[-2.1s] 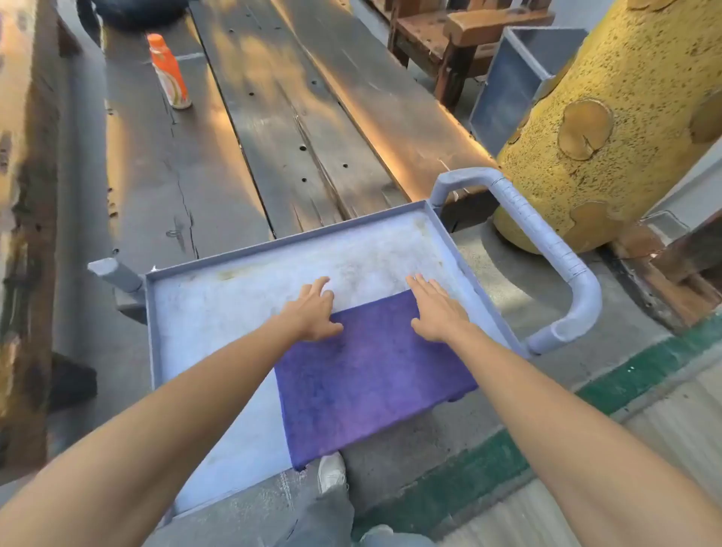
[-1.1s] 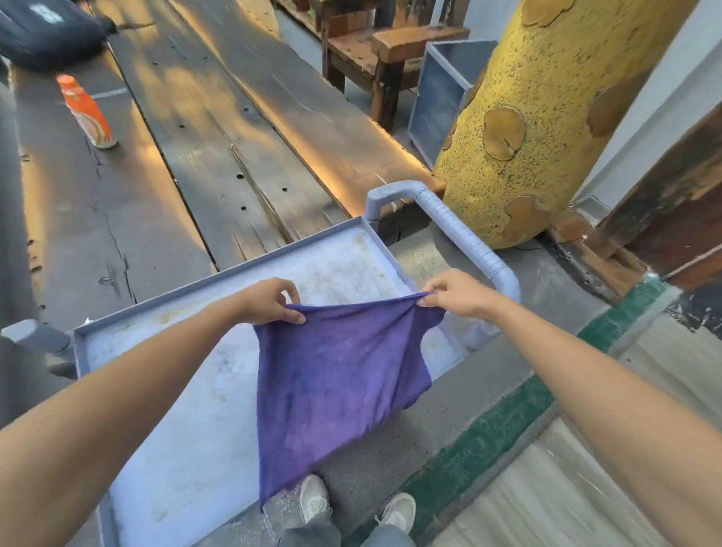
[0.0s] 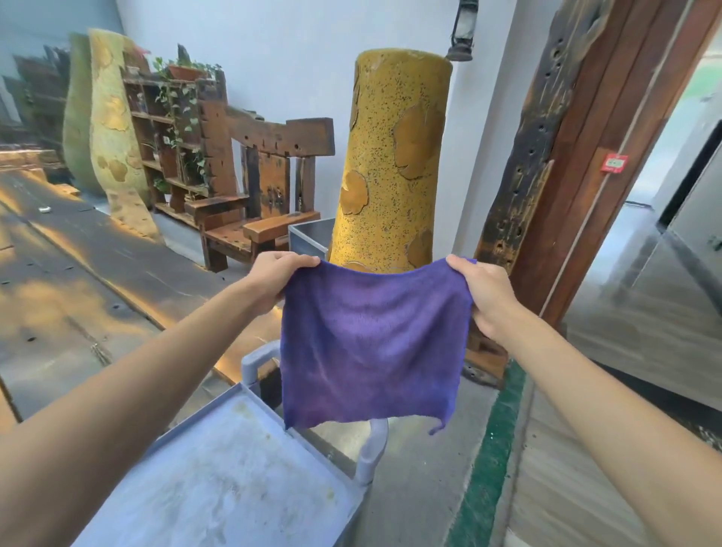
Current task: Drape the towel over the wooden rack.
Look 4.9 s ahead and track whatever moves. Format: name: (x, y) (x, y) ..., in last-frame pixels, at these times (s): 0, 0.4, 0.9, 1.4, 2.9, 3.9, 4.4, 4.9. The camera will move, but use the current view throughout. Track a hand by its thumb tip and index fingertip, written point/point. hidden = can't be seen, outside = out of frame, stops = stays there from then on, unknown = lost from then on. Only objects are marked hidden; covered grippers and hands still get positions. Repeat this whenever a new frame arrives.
purple towel: (373, 344) (384, 371) (384, 361) (394, 346) (450, 288) (377, 229) (327, 203) (275, 198)
left hand: (322, 261)/(317, 268) (397, 282)/(393, 289) (412, 253)/(400, 273) (397, 267)/(410, 264) (422, 239)/(427, 243) (349, 212)/(350, 213) (304, 199)/(304, 200) (254, 190)/(255, 191)
right hand: (445, 258)/(444, 271) (396, 266)/(395, 286) (393, 276)/(390, 286) (400, 276)/(403, 261) (478, 241)/(474, 240) (382, 208)/(380, 205) (329, 195)/(326, 195) (278, 188)/(276, 190)

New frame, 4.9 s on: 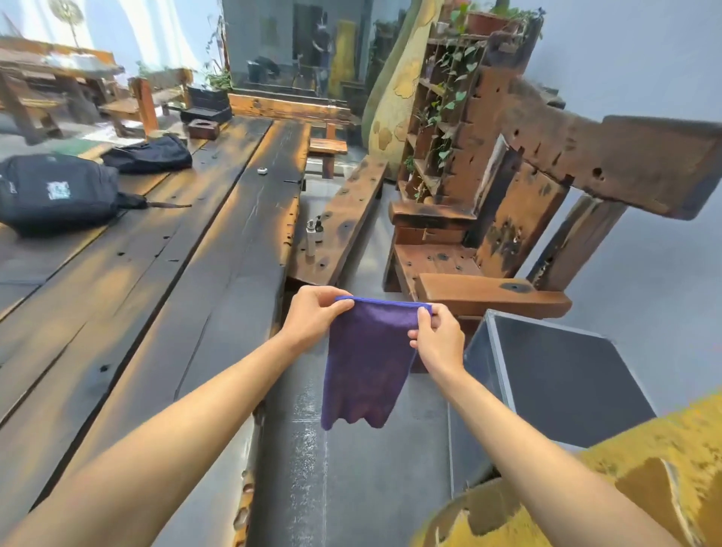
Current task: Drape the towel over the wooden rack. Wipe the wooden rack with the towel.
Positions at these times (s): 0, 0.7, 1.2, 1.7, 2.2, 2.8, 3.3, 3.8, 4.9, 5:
purple towel: (368, 361) (396, 231) (402, 192) (416, 154) (446, 132) (478, 106) (507, 75) (510, 95) (515, 99) (518, 99)
left hand: (349, 301)/(352, 300) (381, 199)/(381, 201) (390, 170)/(390, 172) (408, 134)/(410, 136) (441, 113)/(443, 115) (482, 83)/(485, 84) (517, 39)/(521, 39) (530, 62)/(534, 67) (538, 72)/(538, 84) (541, 73)/(542, 84)
right hand: (425, 309)/(420, 311) (425, 204)/(420, 203) (425, 172)/(422, 174) (439, 140)/(437, 139) (467, 119)/(465, 119) (500, 89)/(499, 88) (514, 63)/(522, 51) (512, 75)/(524, 73) (511, 80)/(524, 81) (513, 79)/(524, 81)

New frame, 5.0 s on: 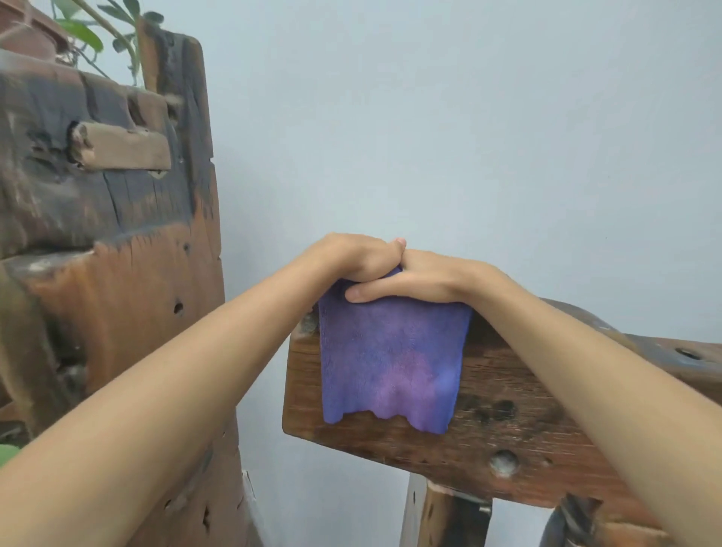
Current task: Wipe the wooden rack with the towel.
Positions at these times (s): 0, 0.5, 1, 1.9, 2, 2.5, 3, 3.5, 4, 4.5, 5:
purple towel: (391, 352) (394, 376) (418, 373) (447, 367) (450, 378) (472, 367) (486, 370) (440, 371) (372, 348) (390, 377) (459, 392)
left hand: (401, 241)/(381, 263) (424, 300)/(405, 287) (411, 371)/(406, 286) (462, 272)/(442, 282) (474, 281)/(449, 292) (484, 274)/(467, 266) (504, 267)/(489, 271) (444, 264)/(430, 279) (356, 245)/(344, 262) (423, 264)/(412, 273) (513, 281)/(507, 264)
right hand: (346, 301)/(347, 278) (390, 358)/(413, 267) (401, 356)/(405, 277) (474, 267)/(460, 275) (486, 281)/(477, 271) (499, 271)/(489, 275) (517, 275)/(501, 282) (458, 276)/(444, 276) (369, 250)/(357, 255) (435, 287)/(431, 267) (518, 314)/(535, 287)

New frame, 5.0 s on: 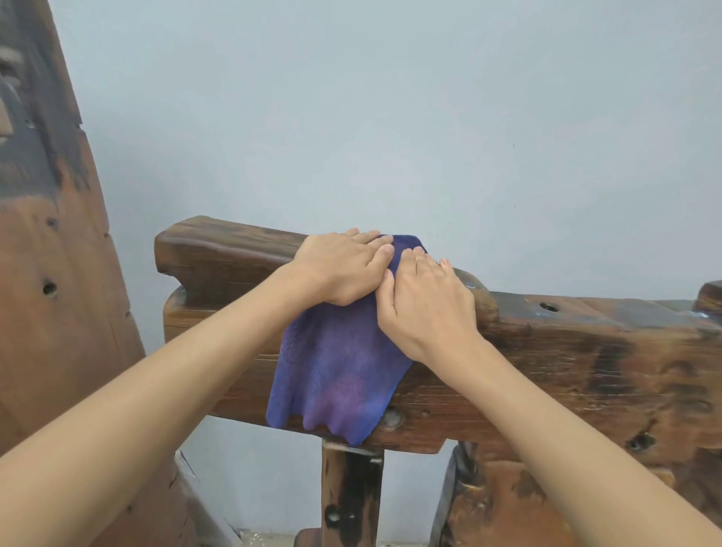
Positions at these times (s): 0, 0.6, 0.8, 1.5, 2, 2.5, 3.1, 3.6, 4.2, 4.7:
purple towel: (338, 355) (406, 351) (416, 352) (454, 375) (487, 378) (524, 391) (532, 391) (523, 376) (535, 389) (541, 395)
left hand: (385, 246)/(391, 231) (427, 247)/(411, 275) (453, 249)/(428, 267) (526, 280)/(473, 285) (547, 280)/(481, 310) (538, 296)/(502, 308) (550, 296)/(513, 302) (528, 292)/(513, 305) (551, 298)/(523, 305) (569, 300)/(539, 305)
right hand: (387, 277)/(414, 252) (446, 268)/(439, 275) (463, 273)/(457, 281) (503, 297)/(471, 279) (522, 301)/(496, 292) (551, 300)/(534, 308) (567, 303)/(547, 296) (555, 292)/(533, 298) (574, 303)/(566, 314) (593, 309)/(577, 307)

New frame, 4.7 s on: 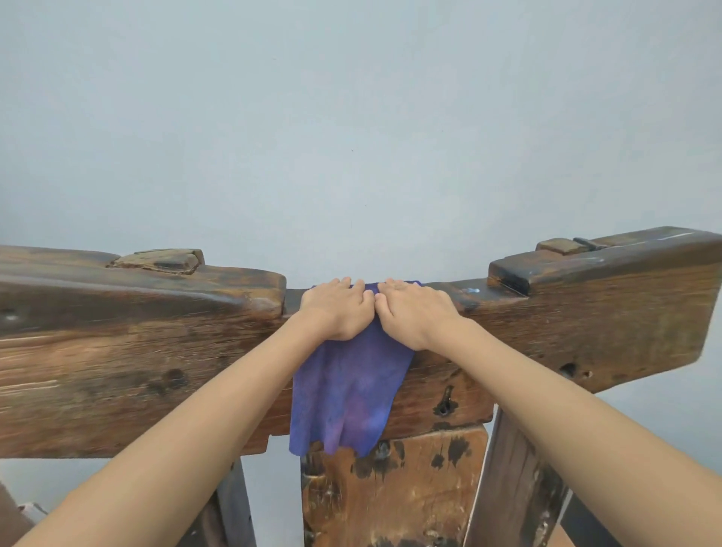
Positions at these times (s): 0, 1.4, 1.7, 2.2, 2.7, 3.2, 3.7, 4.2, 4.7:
purple towel: (347, 378) (402, 365) (411, 376) (435, 362) (446, 360) (449, 352) (444, 359) (435, 368) (395, 368)
left hand: (363, 289)/(353, 296) (409, 277)/(399, 282) (432, 286)/(429, 274) (435, 280)/(427, 291) (437, 285)/(437, 288) (442, 277)/(434, 282) (456, 278)/(448, 282) (428, 285)/(414, 286) (346, 294)/(331, 288)
right hand: (381, 294)/(383, 294) (426, 278)/(424, 291) (448, 287)/(449, 299) (459, 280)/(455, 286) (450, 283)/(450, 293) (446, 266)/(445, 285) (460, 276)/(457, 284) (439, 286)/(446, 290) (355, 283)/(345, 291)

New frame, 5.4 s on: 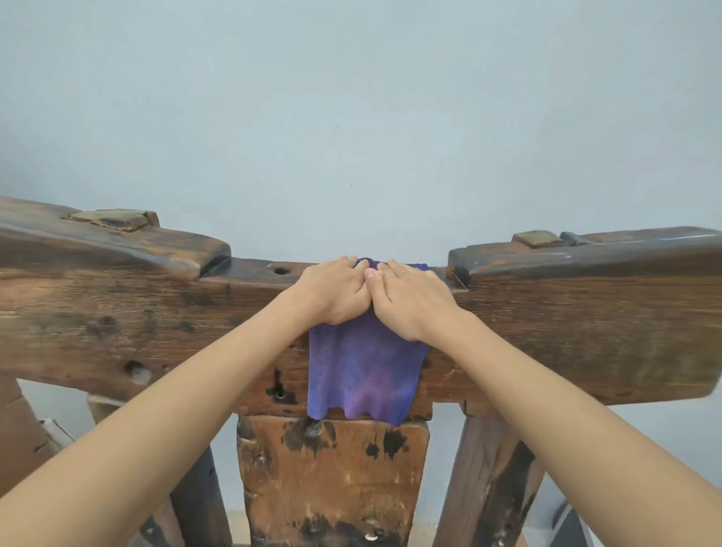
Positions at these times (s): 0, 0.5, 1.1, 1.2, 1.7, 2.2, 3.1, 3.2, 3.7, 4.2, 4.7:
purple towel: (363, 355) (390, 358) (399, 352) (404, 351) (502, 309) (504, 326) (510, 314) (515, 317) (523, 332) (538, 315) (546, 331)
left hand: (368, 275)/(360, 270) (404, 290)/(398, 285) (384, 276)/(389, 276) (386, 273)/(389, 265) (456, 206)/(448, 193) (459, 227)/(453, 191) (543, 186)/(503, 207) (545, 193)/(502, 221) (520, 231)/(515, 223) (561, 204)/(523, 230) (596, 224)/(555, 229)
right hand: (373, 272)/(382, 279) (416, 281)/(424, 282) (444, 272)/(437, 270) (448, 272)/(441, 267) (546, 199)/(549, 195) (542, 224)/(538, 210) (498, 217)/(488, 207) (494, 228)/(482, 229) (534, 238)/(522, 235) (517, 229)/(503, 242) (558, 240)/(544, 251)

